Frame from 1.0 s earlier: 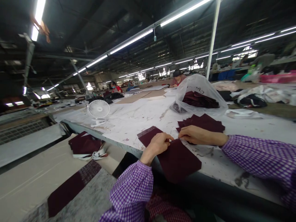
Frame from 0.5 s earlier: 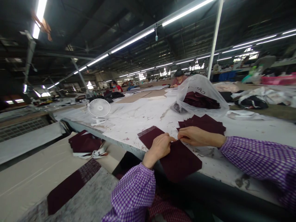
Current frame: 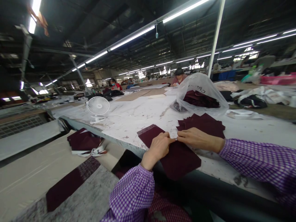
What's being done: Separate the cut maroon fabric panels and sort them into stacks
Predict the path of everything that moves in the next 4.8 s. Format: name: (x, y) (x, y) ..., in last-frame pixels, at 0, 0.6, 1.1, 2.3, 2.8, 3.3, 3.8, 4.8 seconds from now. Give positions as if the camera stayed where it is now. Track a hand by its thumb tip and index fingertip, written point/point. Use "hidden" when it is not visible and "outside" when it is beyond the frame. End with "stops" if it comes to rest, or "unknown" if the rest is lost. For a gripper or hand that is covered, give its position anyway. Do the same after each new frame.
maroon fabric panel: (180, 160) (180, 160) (179, 160) (178, 159) (198, 142) (201, 135) hidden hidden
maroon fabric panel: (150, 134) (150, 134) (150, 134) (150, 134) (153, 134) (152, 133) (159, 139) (188, 161)
left hand: (171, 142)/(178, 141) (168, 144)/(172, 144) (161, 145)/(163, 147) (154, 143)/(155, 139) (161, 144)/(158, 141) (151, 138)/(155, 141) unknown
right hand: (182, 139)/(180, 142) (180, 140)/(174, 144) (182, 142)/(169, 144) (172, 143)/(162, 139) (189, 131)/(190, 131) (175, 125)/(175, 129) (153, 140)/(153, 139) (185, 152)/(166, 138)

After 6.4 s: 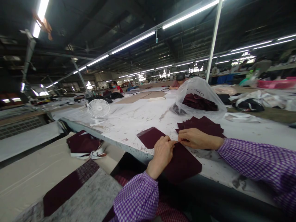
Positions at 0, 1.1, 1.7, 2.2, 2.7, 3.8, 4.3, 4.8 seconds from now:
maroon fabric panel: (182, 162) (179, 164) (178, 165) (177, 166) (177, 166) (211, 118) (191, 128) (193, 131)
left hand: (174, 145)/(177, 143) (162, 148)/(165, 150) (158, 149)/(160, 151) (156, 147)/(156, 149) (161, 150)/(162, 147) (191, 125)/(187, 114) (172, 116)/(171, 119) (156, 124)/(156, 125)
right hand: (181, 141)/(182, 144) (184, 145)/(172, 149) (179, 145)/(162, 149) (171, 147)/(159, 145) (173, 144)/(171, 144) (206, 109)/(204, 107) unknown

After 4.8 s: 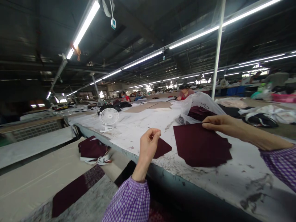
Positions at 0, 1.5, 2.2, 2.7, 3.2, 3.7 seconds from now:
maroon fabric panel: (197, 143) (204, 145) hidden hidden hidden hidden
maroon fabric panel: (161, 147) (155, 145) (140, 146) (128, 140) (108, 145) (146, 137)
maroon fabric panel: hidden (160, 142) (158, 146) (156, 136) (168, 134) hidden
left hand: (160, 134)/(161, 135) (151, 145)/(150, 149) (129, 142)/(129, 139) (115, 144)/(114, 138) (112, 141)/(116, 142) (138, 137)/(139, 139)
right hand: (202, 128)/(206, 132) (184, 150)/(181, 150) (169, 147)/(168, 150) (169, 137)/(167, 140) (175, 137)/(176, 137) unknown

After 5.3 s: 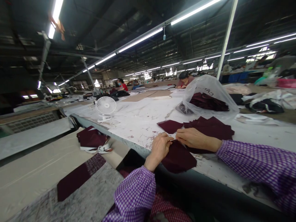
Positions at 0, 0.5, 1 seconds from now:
left hand: (171, 142)/(175, 140) (172, 141)/(176, 143) (161, 144)/(163, 147)
right hand: (179, 138)/(180, 140) (182, 137)/(175, 139) (181, 143)/(172, 145)

